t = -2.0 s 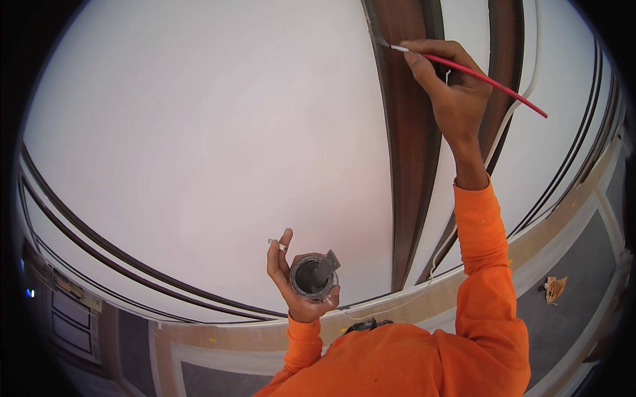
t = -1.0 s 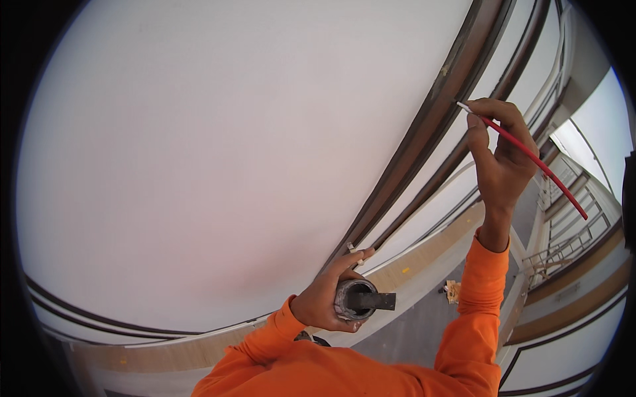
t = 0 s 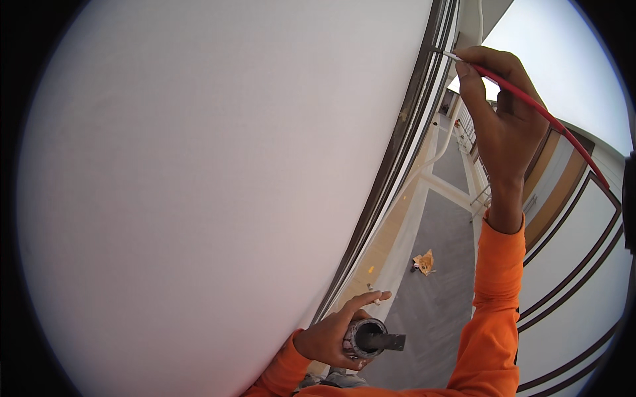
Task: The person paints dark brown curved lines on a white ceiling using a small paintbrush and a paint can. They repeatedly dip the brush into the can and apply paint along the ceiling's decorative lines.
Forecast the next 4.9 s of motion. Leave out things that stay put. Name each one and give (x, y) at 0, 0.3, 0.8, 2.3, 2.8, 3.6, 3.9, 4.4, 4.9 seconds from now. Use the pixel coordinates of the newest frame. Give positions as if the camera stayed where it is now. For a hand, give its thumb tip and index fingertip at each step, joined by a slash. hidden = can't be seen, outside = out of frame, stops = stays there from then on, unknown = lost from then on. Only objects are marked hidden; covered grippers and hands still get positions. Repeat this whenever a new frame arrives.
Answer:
red-handled paintbrush: (529, 101) (515, 117) (514, 131) (494, 167) (464, 306) (426, 328) (433, 314) (464, 255) (503, 176)
right hand: (463, 68)/(465, 52) (454, 95)/(455, 82) (453, 108)/(453, 95) (431, 151)/(427, 142) (425, 318)/(426, 313) (384, 340)/(377, 334) (395, 334)/(388, 330) (448, 263)/(451, 256) (453, 148)/(459, 136)

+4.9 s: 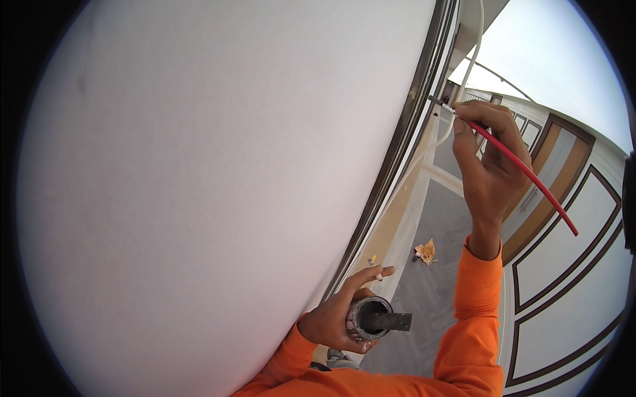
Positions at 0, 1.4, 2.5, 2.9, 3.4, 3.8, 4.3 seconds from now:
red-handled paintbrush: (510, 155) (501, 142) (496, 139) (501, 137) (494, 145) stops
right hand: (458, 125)/(464, 112) (447, 110)/(447, 100) (434, 112)/(439, 107) (440, 102)/(445, 97) (436, 110)/(438, 106) stops

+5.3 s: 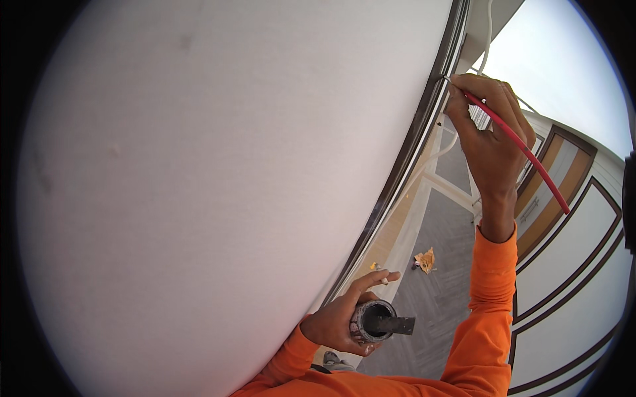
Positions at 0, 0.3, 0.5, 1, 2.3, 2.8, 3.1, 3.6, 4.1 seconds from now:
red-handled paintbrush: (511, 133) (512, 132) (512, 131) (514, 132) (498, 155) (505, 130) (509, 140) (504, 148) (497, 153)
right hand: (453, 91)/(457, 84) (455, 91)/(457, 85) (454, 96)/(454, 91) (455, 90)/(457, 84) (444, 117)/(444, 112) (442, 122)/(446, 114) (445, 113)/(451, 108) (439, 117)/(446, 119) (437, 127)/(444, 131)

